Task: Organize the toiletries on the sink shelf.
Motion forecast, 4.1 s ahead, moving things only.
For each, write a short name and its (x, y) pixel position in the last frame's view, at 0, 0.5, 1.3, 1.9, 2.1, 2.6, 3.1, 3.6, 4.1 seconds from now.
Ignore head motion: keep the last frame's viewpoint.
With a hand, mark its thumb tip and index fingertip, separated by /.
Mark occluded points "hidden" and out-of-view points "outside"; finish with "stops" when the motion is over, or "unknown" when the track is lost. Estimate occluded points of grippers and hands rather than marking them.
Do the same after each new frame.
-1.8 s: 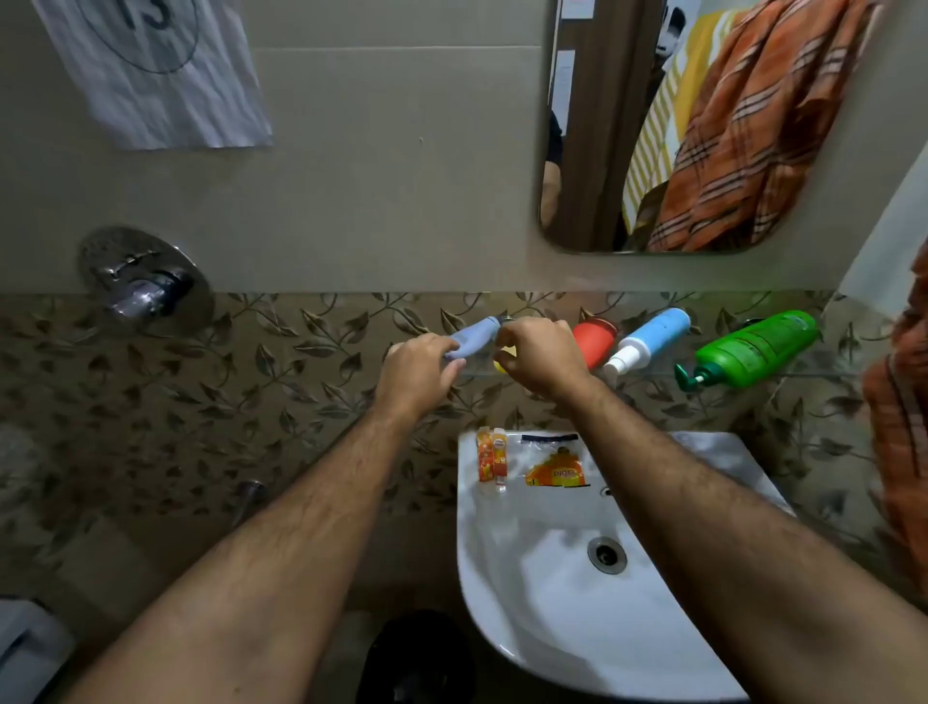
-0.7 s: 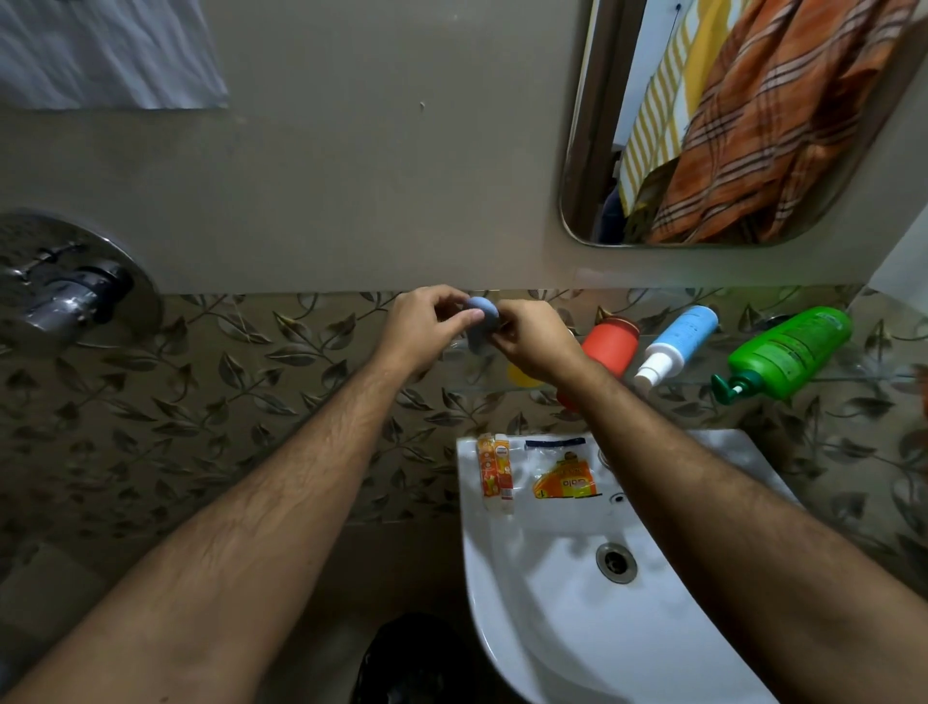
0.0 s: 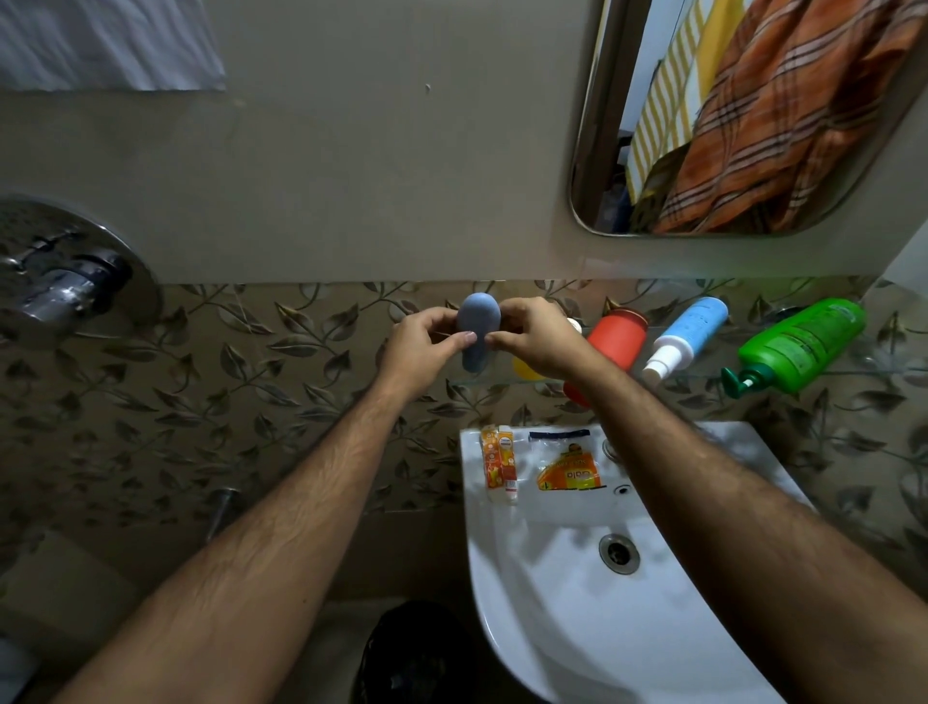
small yellow squeeze bottle: (526, 367) (526, 367) (545, 354) (554, 321) (553, 323) stops
red shampoo bottle: (612, 347) (612, 347) (612, 347) (612, 347) (612, 347) (612, 347) (612, 347) (629, 351) (665, 288)
left hand: (473, 337)/(468, 319) (494, 368)/(487, 355) (534, 367)/(530, 340) (545, 349)/(527, 314) (541, 347)/(524, 318) (536, 348)/(521, 323) (555, 406)/(557, 363) (606, 379)/(601, 332) (635, 313)/(620, 269)
right hand: (487, 336)/(485, 319) (539, 325)/(526, 313) (547, 368)/(537, 335) (563, 318)/(559, 309) (562, 317)/(558, 308) (560, 335)/(556, 311) (632, 325)/(606, 307) (622, 369)/(608, 334) (654, 300)/(644, 275)

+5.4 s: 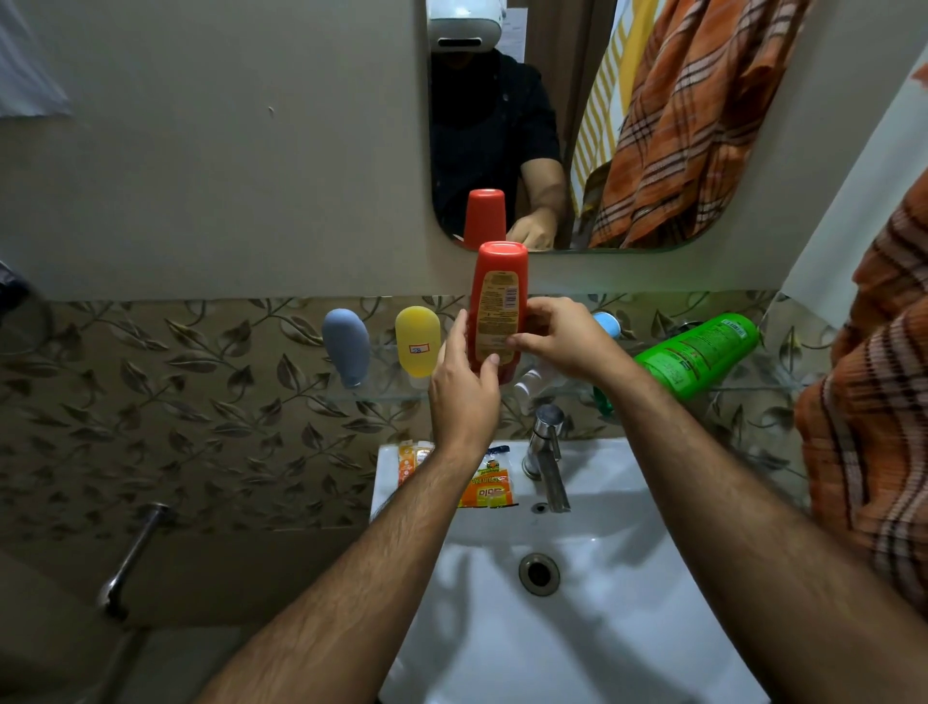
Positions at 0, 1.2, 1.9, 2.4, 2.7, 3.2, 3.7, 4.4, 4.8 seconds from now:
light blue bottle with white pump: (600, 328) (589, 319) (584, 317) stops
green pump bottle: (693, 357) (693, 357) (693, 357) (693, 357) (693, 357) (681, 361) (717, 308) (698, 295) (689, 289)
left hand: (489, 354)/(460, 308) (567, 306)/(558, 292) (592, 371)/(558, 324) (576, 366)/(551, 322) (587, 374)/(571, 359) (633, 390)/(620, 387) (666, 350)/(662, 327) (680, 347)/(662, 317) (675, 346)/(656, 314)
right hand: (508, 342)/(504, 319) (593, 333)/(592, 296) (603, 356)/(594, 321) (595, 355)/(595, 320) (643, 347)/(623, 322) (688, 416)/(674, 349) (712, 313)/(725, 274) (705, 334)/(707, 297) (694, 342)/(692, 308)

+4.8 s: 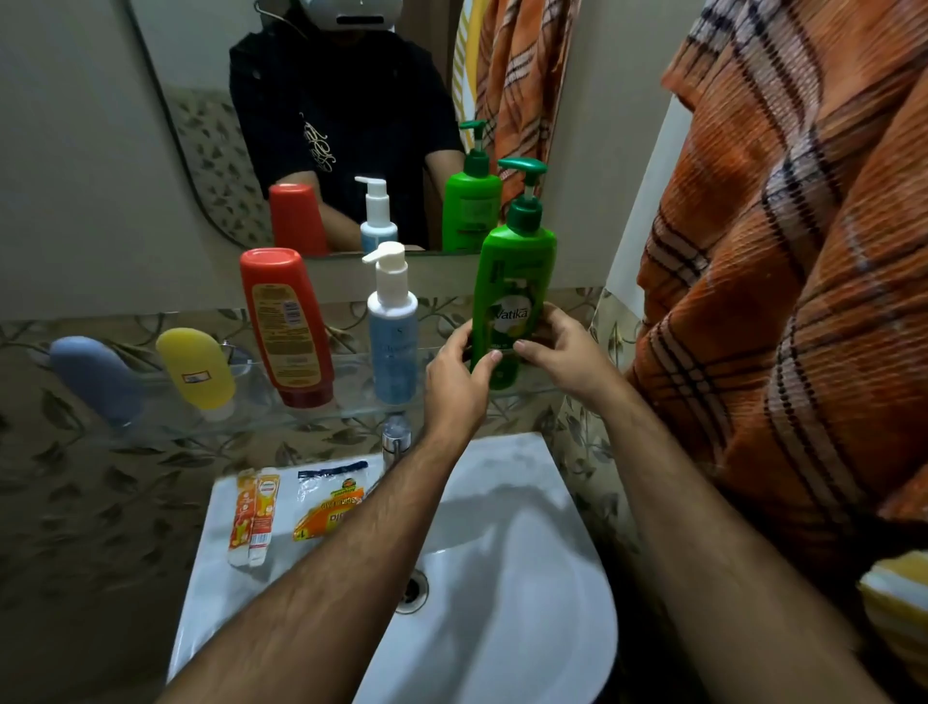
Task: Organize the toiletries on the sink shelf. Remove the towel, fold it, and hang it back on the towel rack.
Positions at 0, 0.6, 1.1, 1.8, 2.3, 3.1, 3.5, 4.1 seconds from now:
yellow and white striped towel: (896, 602) (896, 602) (896, 602) (896, 602) (896, 602) outside outside outside
left hand: (496, 351)/(480, 318) (496, 373)/(465, 335) (497, 410)/(486, 360) outside/(893, 125) unknown
right hand: (516, 346)/(515, 310) (519, 349)/(543, 297) (521, 391)/(550, 356) outside unknown

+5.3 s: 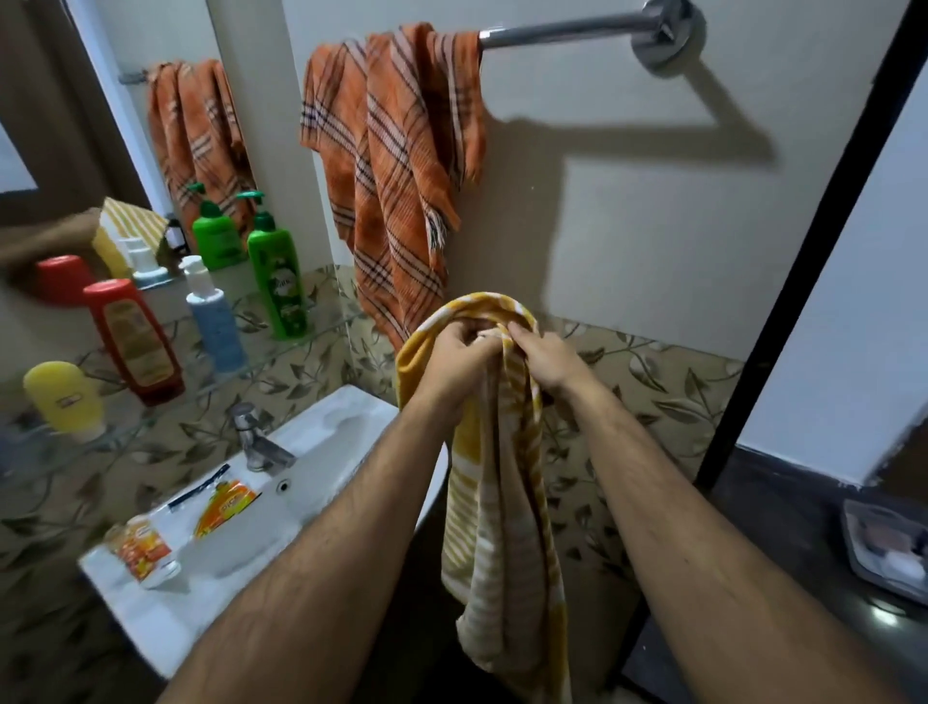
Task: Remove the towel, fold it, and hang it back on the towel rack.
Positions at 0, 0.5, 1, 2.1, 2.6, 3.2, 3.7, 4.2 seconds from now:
yellow and white striped towel: (497, 486) (443, 537) (403, 554) outside outside outside outside outside
left hand: (504, 339)/(505, 331) (463, 411)/(456, 402) (386, 472)/(383, 460) (263, 635)/(243, 604) outside outside outside outside
right hand: (510, 321)/(502, 347) (457, 417)/(462, 406) (405, 471)/(404, 450) (264, 672)/(237, 645) outside outside (91, 671)/(121, 672) (71, 623)/(103, 637)

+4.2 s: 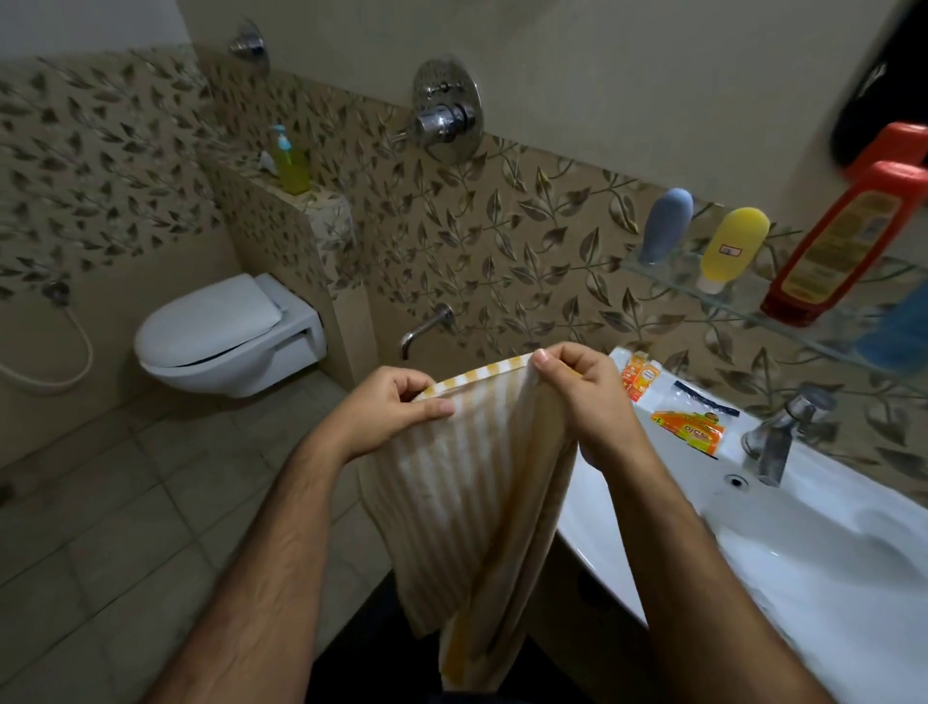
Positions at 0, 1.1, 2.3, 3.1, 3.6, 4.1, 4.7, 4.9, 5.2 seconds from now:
yellow and white striped towel: (471, 501) (498, 525) (423, 520) (400, 512) (421, 497) (422, 502) (425, 488) (415, 501) (409, 493)
left hand: (459, 405)/(448, 415) (417, 376)/(418, 377) (416, 396)/(423, 383) (413, 399)/(424, 378) (378, 360)/(382, 359) (443, 387)/(445, 380) (403, 368)/(402, 342) (423, 390)/(433, 354) (406, 373)/(405, 371)
right hand: (534, 352)/(530, 376) (531, 402)/(544, 415) (421, 397)/(427, 404) (414, 396)/(426, 409) (450, 406)/(458, 420) (445, 375)/(452, 388) (456, 375)/(469, 392) (426, 385)/(435, 396) (425, 395)/(439, 408)

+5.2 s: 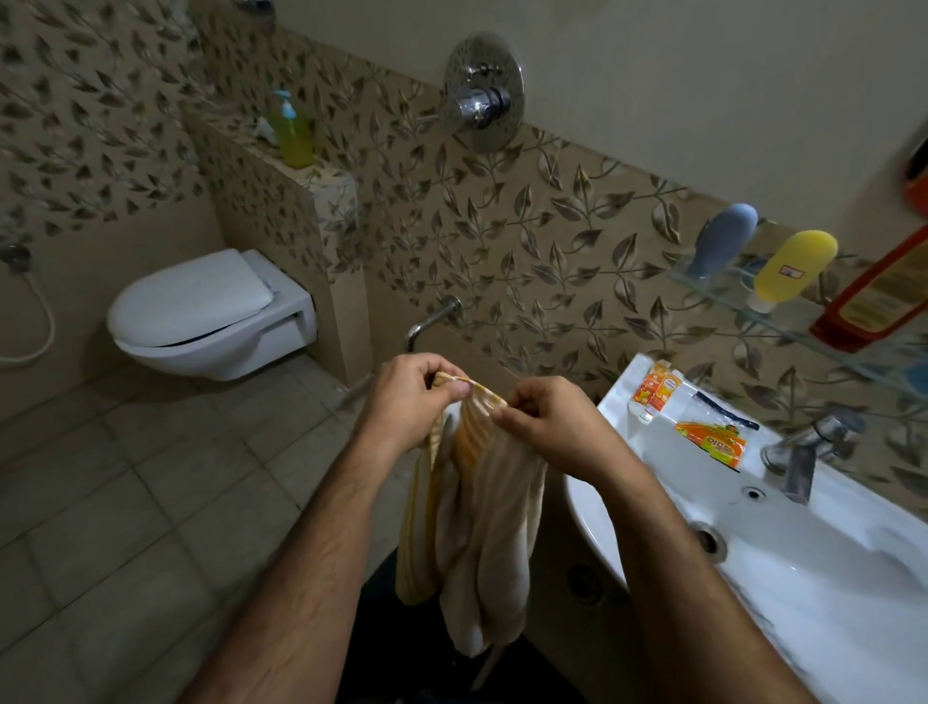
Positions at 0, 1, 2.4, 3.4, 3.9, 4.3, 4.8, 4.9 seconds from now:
yellow and white striped towel: (473, 515) (486, 515) (487, 535) (458, 553) (450, 588) (469, 560) (466, 556) (465, 550)
left hand: (465, 384)/(466, 383) (469, 368)/(468, 370) (505, 388)/(509, 387) (451, 447)/(445, 449) (479, 492)/(488, 473) (439, 458)/(442, 431) (470, 453)/(469, 449) (447, 433)/(444, 435)
right hand: (489, 410)/(505, 425) (529, 403)/(533, 423) (518, 391)/(523, 406) (491, 474)/(496, 487) (475, 480)/(474, 489) (513, 463)/(517, 480) (486, 463)/(492, 477) (506, 466)/(509, 480)

